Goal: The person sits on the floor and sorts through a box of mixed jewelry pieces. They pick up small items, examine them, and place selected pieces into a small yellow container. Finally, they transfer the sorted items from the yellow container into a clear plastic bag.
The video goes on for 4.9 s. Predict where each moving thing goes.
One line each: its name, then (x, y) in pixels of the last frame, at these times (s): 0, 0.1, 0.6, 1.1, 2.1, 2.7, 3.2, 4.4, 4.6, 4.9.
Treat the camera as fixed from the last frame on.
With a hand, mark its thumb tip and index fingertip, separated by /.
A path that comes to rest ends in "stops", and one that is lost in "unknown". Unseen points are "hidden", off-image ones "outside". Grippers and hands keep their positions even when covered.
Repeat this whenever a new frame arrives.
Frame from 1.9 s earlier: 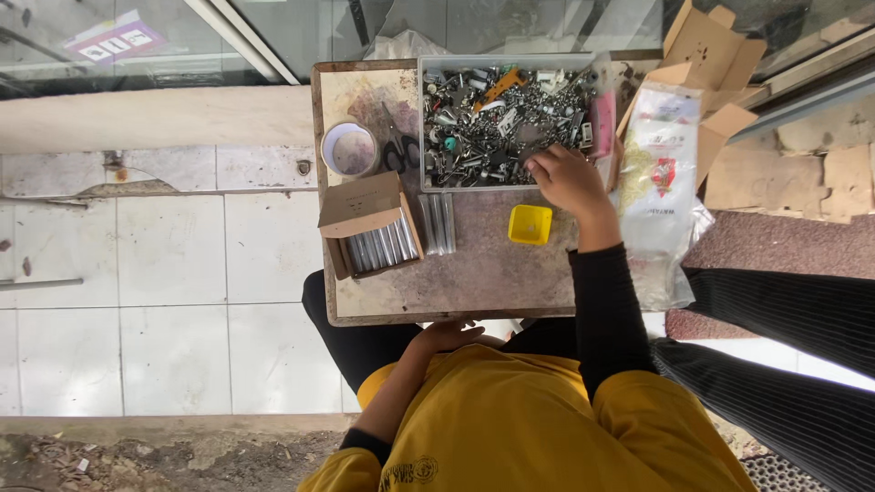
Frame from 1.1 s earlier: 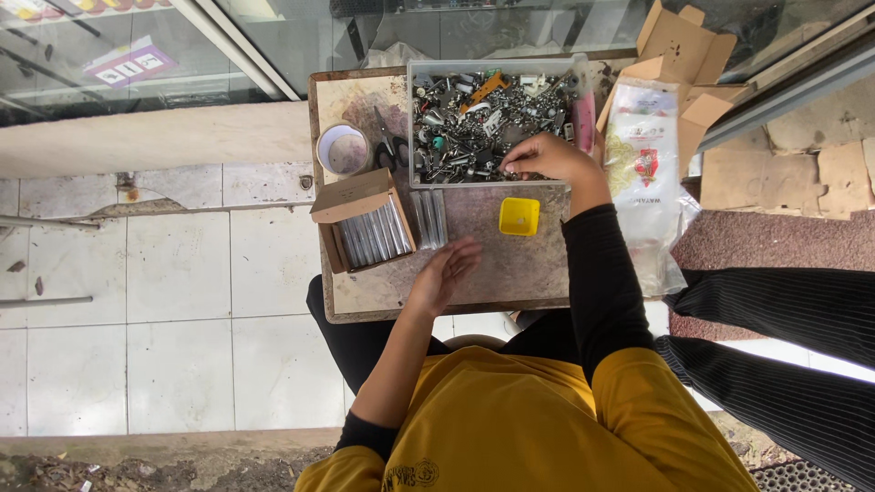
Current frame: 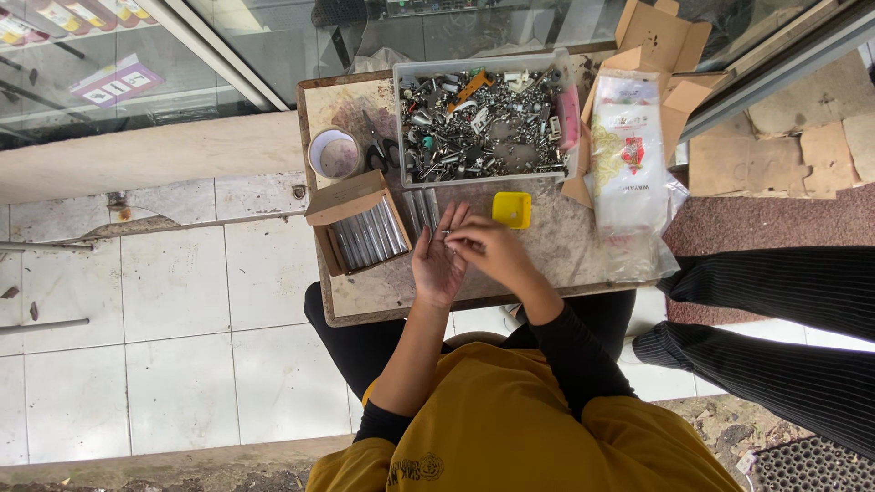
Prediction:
handful of small metal pieces: (443, 238) (443, 245) (444, 253) (443, 254) (438, 253) (449, 247) (456, 243) (455, 253) stops
left hand: (426, 229)/(453, 205) (428, 231)/(448, 212) (431, 236)/(452, 220) (429, 237)/(449, 222) (427, 237)/(445, 222) (432, 230)/(456, 215) (442, 223)/(461, 204) (439, 237)/(459, 218) stops
right hand: (453, 245)/(447, 238) (473, 213)/(472, 207) (487, 164)/(487, 167) (483, 162)/(483, 167) (491, 179)/(489, 170) (503, 164)/(497, 150) (465, 238)/(456, 233) (468, 246)/(454, 227) (466, 256)/(464, 246) (464, 251)/(463, 245)

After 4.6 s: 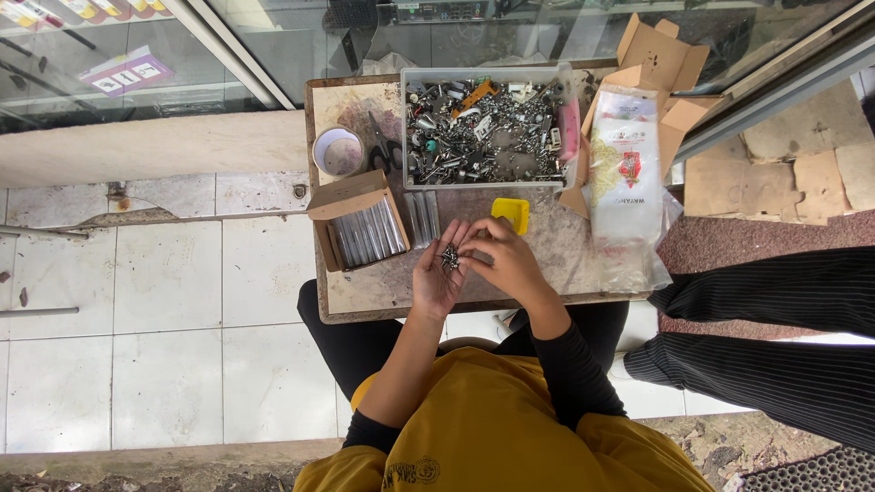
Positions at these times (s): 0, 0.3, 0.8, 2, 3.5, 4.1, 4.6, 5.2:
right hand: (464, 260)/(463, 250) (463, 255)/(462, 249) (493, 197)/(486, 191) (457, 250)/(456, 245) (495, 172)/(494, 166) (490, 181)/(489, 172) (492, 166)/(493, 181) (505, 177)/(499, 182)

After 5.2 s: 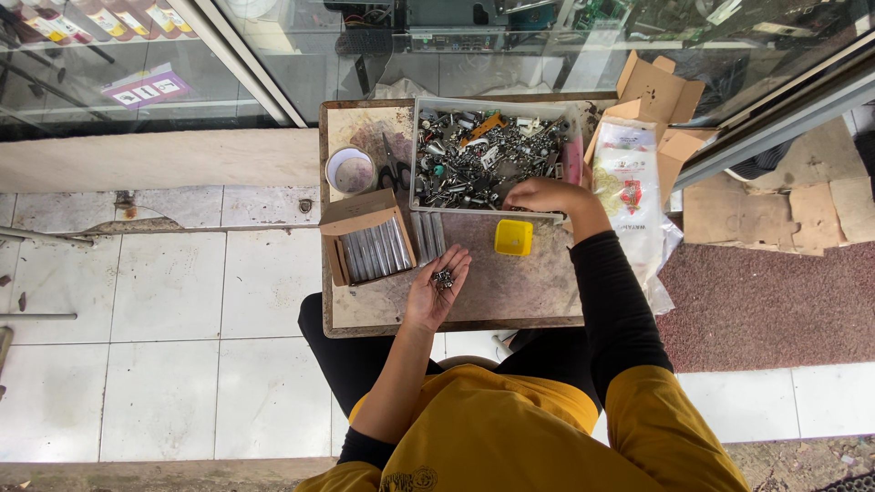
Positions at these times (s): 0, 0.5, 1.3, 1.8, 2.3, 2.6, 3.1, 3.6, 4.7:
handful of small metal pieces: (443, 279) (471, 247) (467, 243) (464, 253) (461, 259) (450, 262) (451, 267) (456, 276) (457, 276)
left hand: (437, 259)/(456, 246) (462, 228)/(483, 211) (460, 226)/(473, 212) (459, 239)/(472, 224) (461, 243)/(472, 222) (449, 250)/(460, 231) (444, 253)/(461, 230) (448, 258)/(466, 244) (449, 262)/(467, 245)
right hand: (511, 200)/(504, 204) (514, 192)/(510, 185) (481, 238)/(478, 234) (473, 246)/(475, 240) (469, 258)/(473, 252) (470, 261)/(474, 253) (488, 248)/(480, 241) (474, 265)/(475, 258) (472, 269)/(475, 263)

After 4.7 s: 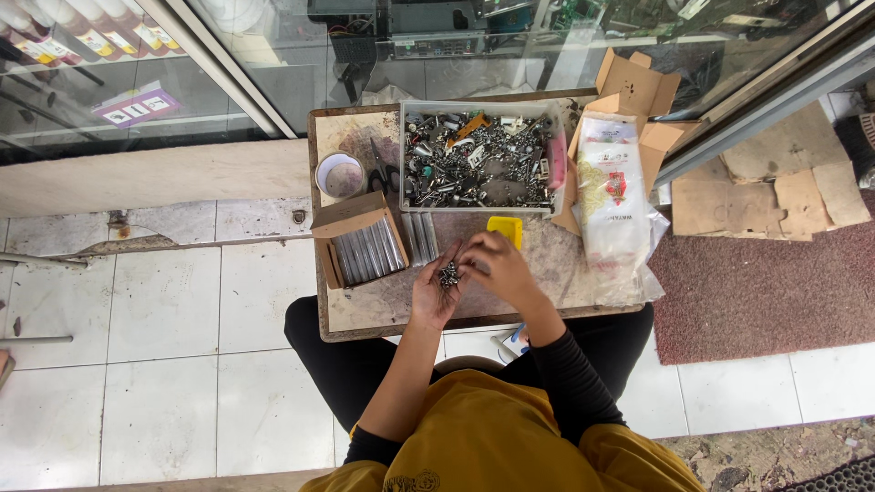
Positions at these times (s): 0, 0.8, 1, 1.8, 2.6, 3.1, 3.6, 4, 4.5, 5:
small yellow plastic container: (505, 232) (478, 252) stops
right hand: (462, 266)/(466, 260) (481, 274)/(483, 230) (484, 259)/(482, 235) (485, 254)/(487, 252) (450, 285)/(444, 282) (457, 278)/(453, 274) (464, 269)/(459, 261) (508, 239)/(485, 229) (450, 280)/(444, 273) (452, 281)/(450, 279)

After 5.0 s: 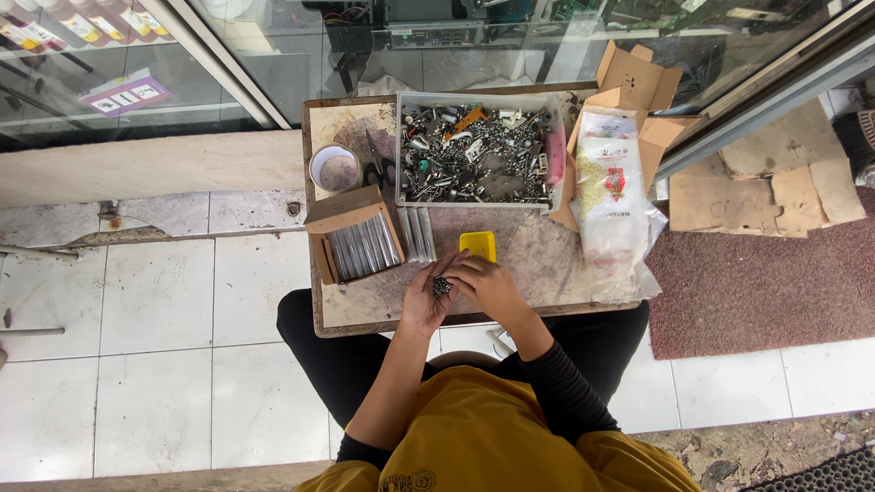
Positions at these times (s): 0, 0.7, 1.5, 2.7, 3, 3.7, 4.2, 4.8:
left hand: (432, 264)/(456, 248) (432, 263)/(455, 248) (435, 259)/(457, 249) (423, 261)/(449, 243) (426, 262)/(450, 246) (421, 260)/(445, 241) (419, 260)/(445, 239) (414, 264)/(438, 243)
right hand: (450, 278)/(447, 276) (446, 278)/(441, 268) (451, 281)/(449, 272) (454, 270)/(451, 267) (453, 275)/(452, 270) (459, 269)/(454, 262) (445, 279)/(444, 274) (515, 234)/(481, 226)

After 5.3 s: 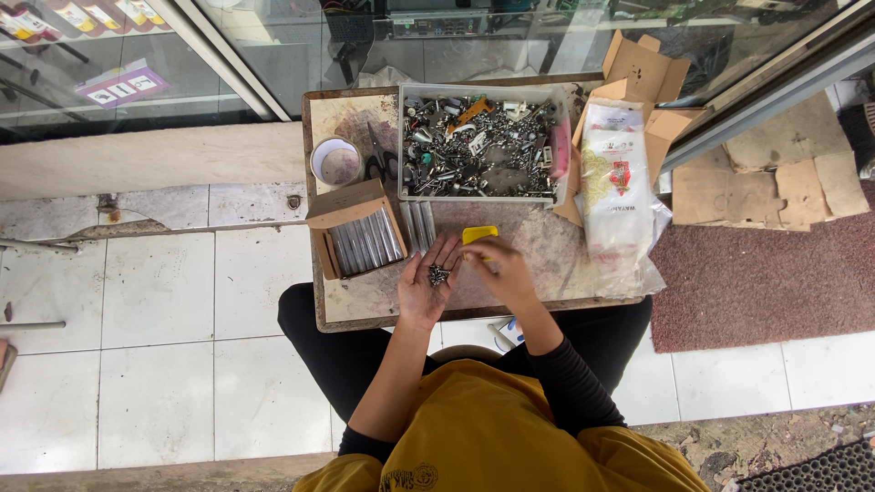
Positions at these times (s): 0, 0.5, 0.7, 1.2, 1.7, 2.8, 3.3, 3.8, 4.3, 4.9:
left hand: (416, 255)/(443, 235) (412, 254)/(442, 234) (416, 256)/(445, 236) (419, 259)/(447, 236) (429, 260)/(458, 241) (429, 260)/(455, 240) (424, 259)/(451, 239) (422, 259)/(454, 247) (423, 258)/(454, 250) (408, 256)/(444, 237)
right hand: (466, 255)/(459, 247) (448, 273)/(445, 270) (450, 272)/(448, 268) (483, 244)/(479, 237) (450, 279)/(446, 274) (456, 273)/(449, 270) (481, 249)/(475, 243) (448, 276)/(449, 271) (448, 272)/(451, 267) (476, 250)/(471, 245)

